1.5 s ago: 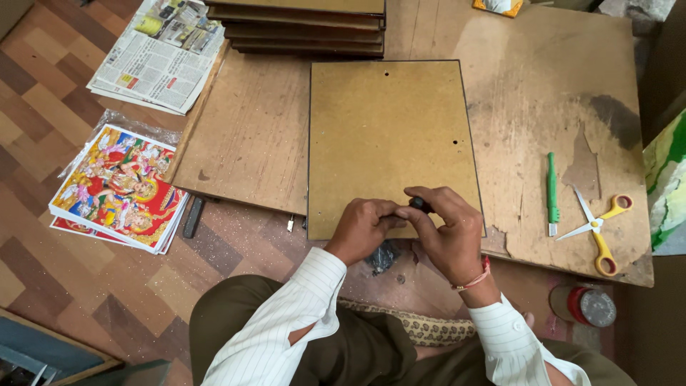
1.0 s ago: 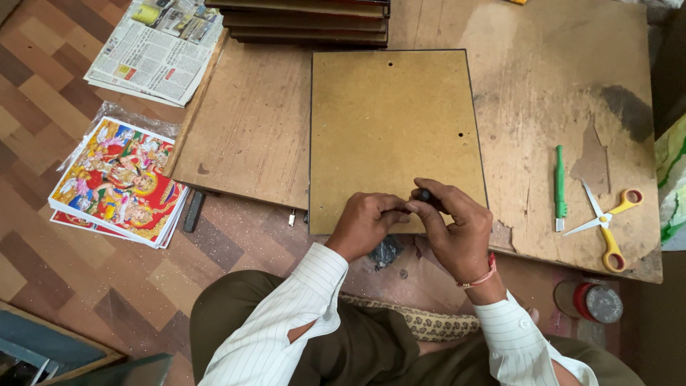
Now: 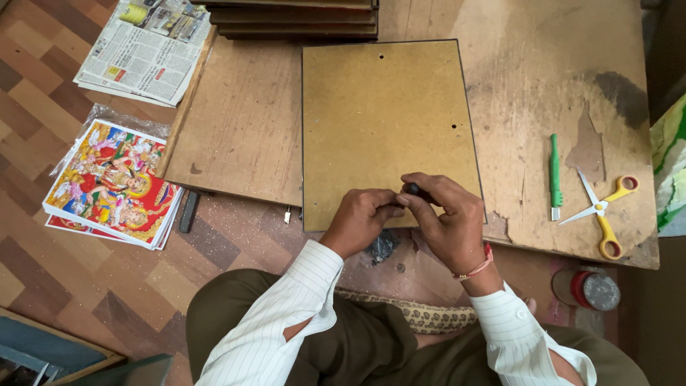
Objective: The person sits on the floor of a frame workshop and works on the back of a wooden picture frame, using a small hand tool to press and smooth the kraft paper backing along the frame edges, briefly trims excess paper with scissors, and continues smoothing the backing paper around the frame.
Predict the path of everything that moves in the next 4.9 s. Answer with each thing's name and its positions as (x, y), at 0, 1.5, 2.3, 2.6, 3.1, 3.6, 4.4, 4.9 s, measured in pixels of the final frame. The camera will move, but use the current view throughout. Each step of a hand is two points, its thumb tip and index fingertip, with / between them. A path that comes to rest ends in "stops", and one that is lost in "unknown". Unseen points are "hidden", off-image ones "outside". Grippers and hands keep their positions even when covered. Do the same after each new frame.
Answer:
picture frame with brown backing and black edge: (387, 131) (389, 130) (388, 131) (389, 131) (388, 132) (383, 136) (372, 137) (375, 131)
black-handled screwdriver: (412, 191) (413, 197) (403, 196) (404, 189) (470, 193) (481, 199) (504, 187) (505, 186)
left hand: (398, 210)/(403, 200) (396, 212)/(402, 202) (400, 209)/(389, 205) (398, 207)/(397, 203) (380, 214)/(387, 214) (387, 209)/(384, 204) (422, 205)/(420, 189) (436, 211)/(433, 199)
right hand: (405, 194)/(409, 175) (403, 195)/(409, 181) (399, 201)/(399, 177) (402, 197)/(400, 166) (468, 178)/(479, 151) (467, 204)/(479, 195) (491, 182)/(500, 171) (493, 182)/(500, 171)

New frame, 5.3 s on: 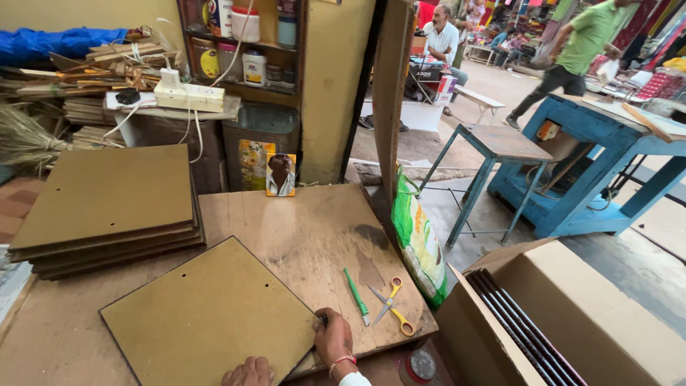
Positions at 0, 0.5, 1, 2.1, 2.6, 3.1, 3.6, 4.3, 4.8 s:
black-handled screwdriver: (323, 321) (321, 325) (320, 329) (319, 330) (306, 349) (293, 370) (294, 366) (300, 366) (303, 365)
left hand: (279, 365)/(268, 350) (278, 363)/(277, 358) (283, 361)/(272, 348) (282, 365)/(277, 362) (258, 362)/(251, 362) (264, 367)/(263, 362) (264, 367)/(267, 357) outside/(262, 369) (263, 373)/(270, 357)
right hand: (315, 320)/(317, 310) (310, 320)/(316, 305) (309, 324)/(317, 306) (307, 327)/(316, 308) (310, 329)/(320, 317) (276, 375)/(276, 364) (280, 366)/(278, 360) (285, 373)/(287, 365) (291, 371)/(288, 364)

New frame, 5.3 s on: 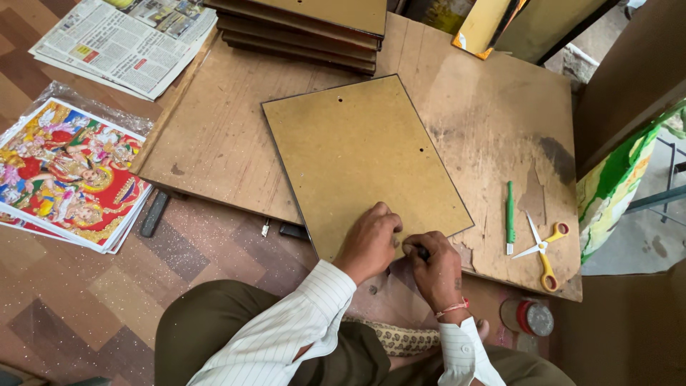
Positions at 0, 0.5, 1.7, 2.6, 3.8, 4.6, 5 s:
black-handled screwdriver: (421, 252) (426, 245) (440, 243) (446, 259) (433, 248) (438, 248) (443, 252)
right hand: (411, 248)/(409, 241) (408, 243)/(411, 240) (420, 243)/(418, 234) (458, 247)/(461, 233) (426, 246)/(454, 225) (429, 241)/(457, 235) (435, 244)/(472, 236)

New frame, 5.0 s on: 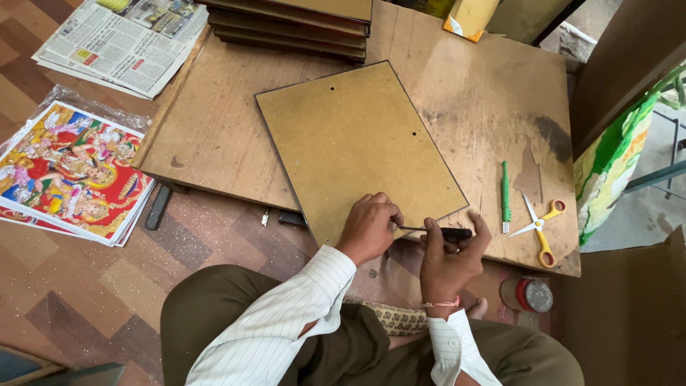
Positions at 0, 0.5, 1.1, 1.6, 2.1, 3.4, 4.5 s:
black-handled screwdriver: (439, 232) (441, 229) (426, 225) (427, 224) (427, 225) (432, 222) (426, 228)
right hand: (431, 224)/(467, 215) (438, 225)/(455, 219) (416, 226)/(439, 203) (421, 225)/(449, 200) (424, 224)/(447, 202) (426, 216)/(446, 215) (421, 223)/(442, 211)

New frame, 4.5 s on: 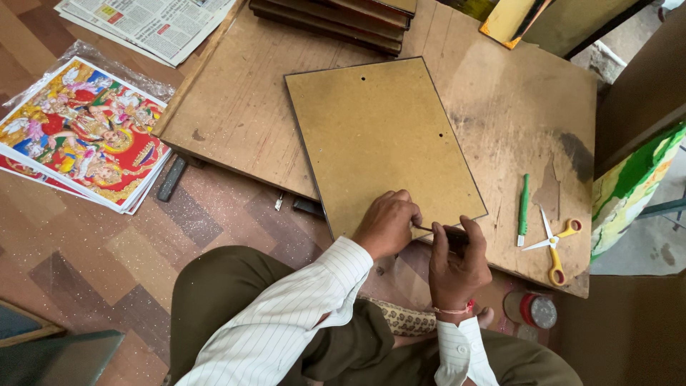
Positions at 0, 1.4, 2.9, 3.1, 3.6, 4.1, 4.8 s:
right hand: (439, 227)/(463, 218) (445, 231)/(460, 213) (450, 227)/(469, 213) (448, 225)/(466, 222) (439, 223)/(464, 224) (448, 250)/(441, 238) (457, 240)/(450, 248)

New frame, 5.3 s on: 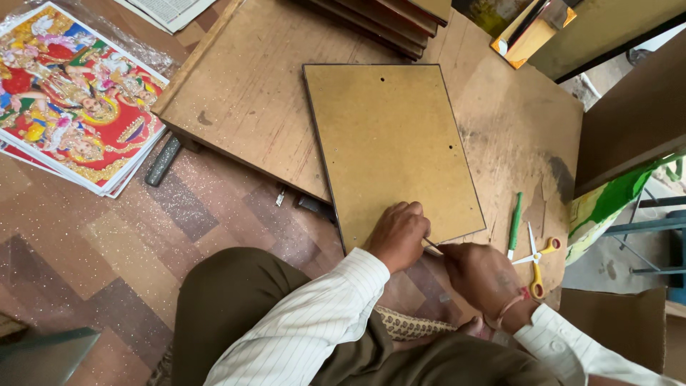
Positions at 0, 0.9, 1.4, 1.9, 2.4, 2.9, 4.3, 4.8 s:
black-handled screwdriver: (444, 252) (450, 251) (465, 241) (448, 236) (448, 236) (448, 234) (429, 230) (430, 229)
left hand: (412, 236)/(423, 239) (413, 235)/(421, 238) (412, 232)/(422, 233) (408, 235)/(415, 237) (404, 230)/(410, 231) (399, 230)/(406, 228) (399, 231)/(403, 229) (397, 225)/(395, 221)
right hand: (447, 259)/(441, 251) (451, 254)/(448, 250) (462, 246)/(464, 235) (436, 237)/(434, 237) (437, 235)/(436, 233) (438, 232)/(436, 231) (421, 226)/(420, 223) (423, 225)/(425, 224)

